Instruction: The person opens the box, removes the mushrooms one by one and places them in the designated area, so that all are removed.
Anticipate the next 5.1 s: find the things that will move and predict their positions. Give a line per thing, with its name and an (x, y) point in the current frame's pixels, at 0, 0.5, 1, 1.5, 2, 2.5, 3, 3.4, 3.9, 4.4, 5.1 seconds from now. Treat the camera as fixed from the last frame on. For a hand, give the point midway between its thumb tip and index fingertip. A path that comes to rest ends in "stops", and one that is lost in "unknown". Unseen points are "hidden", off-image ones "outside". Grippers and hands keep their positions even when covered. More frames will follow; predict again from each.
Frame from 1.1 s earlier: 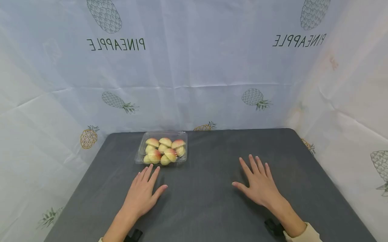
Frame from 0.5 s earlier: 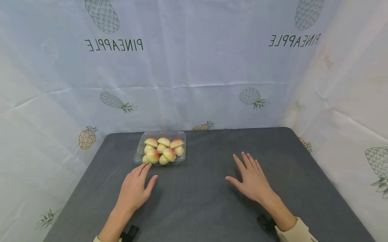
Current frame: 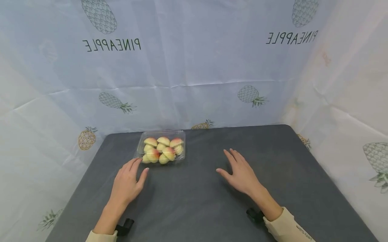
left hand: (143, 167) (136, 163) (135, 157) (137, 152) (138, 152) (138, 151) (139, 150) (140, 149) (141, 150) (143, 150) (146, 151)
right hand: (222, 162) (211, 156) (203, 154) (194, 151) (189, 147) (185, 146) (182, 147) (179, 147) (177, 147) (178, 148) (181, 148)

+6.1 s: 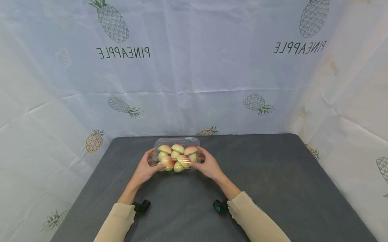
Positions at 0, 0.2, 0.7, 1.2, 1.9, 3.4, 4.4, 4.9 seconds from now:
clear plastic clamshell box: (177, 155) (178, 156) (181, 156) (186, 157) (192, 157) (206, 158) (208, 159) (209, 158)
yellow mushroom with red-tinged cap: (192, 153) (193, 153) (196, 154) (201, 155) (207, 155) (221, 157) (224, 158) (224, 157)
left hand: (158, 157) (159, 157) (163, 157) (168, 158) (174, 158) (188, 159) stops
right hand: (192, 155) (194, 156) (198, 156) (203, 157) (210, 158) (227, 160) (230, 160) (232, 161)

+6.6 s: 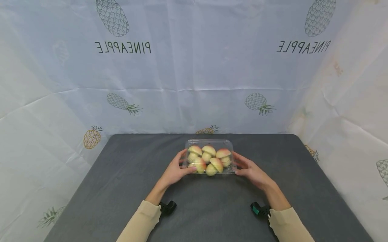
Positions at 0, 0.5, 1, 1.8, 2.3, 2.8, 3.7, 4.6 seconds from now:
right hand: (234, 163) (234, 163) (233, 162) (232, 162) (231, 163) (232, 160) (232, 153) (234, 142)

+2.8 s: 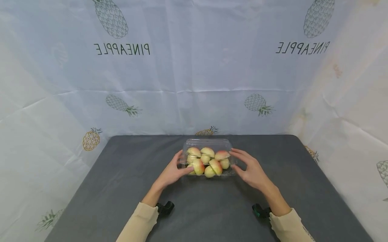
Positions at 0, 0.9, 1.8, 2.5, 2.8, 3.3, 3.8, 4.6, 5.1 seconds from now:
right hand: (232, 162) (232, 155) (234, 143) (235, 137) (235, 134) (234, 130) (233, 131) (231, 135) (230, 140)

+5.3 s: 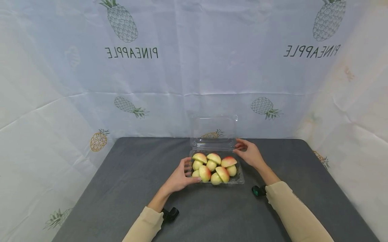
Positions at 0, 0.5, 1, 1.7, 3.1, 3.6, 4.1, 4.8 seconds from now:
right hand: (236, 146) (236, 148) (236, 150) (237, 153) (231, 163) (227, 166) (227, 166) (229, 164)

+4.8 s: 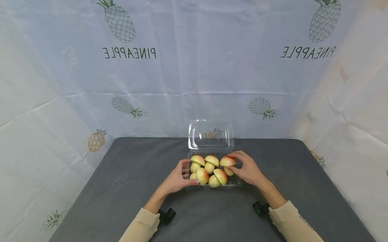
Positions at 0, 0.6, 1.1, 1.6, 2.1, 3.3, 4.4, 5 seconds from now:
yellow mushroom with red-tinged cap: (229, 165) (233, 162) (238, 161) (241, 159) (246, 157) stops
right hand: (227, 164) (233, 161) (239, 159) (244, 157) (249, 155) (250, 157) (251, 156) (248, 157)

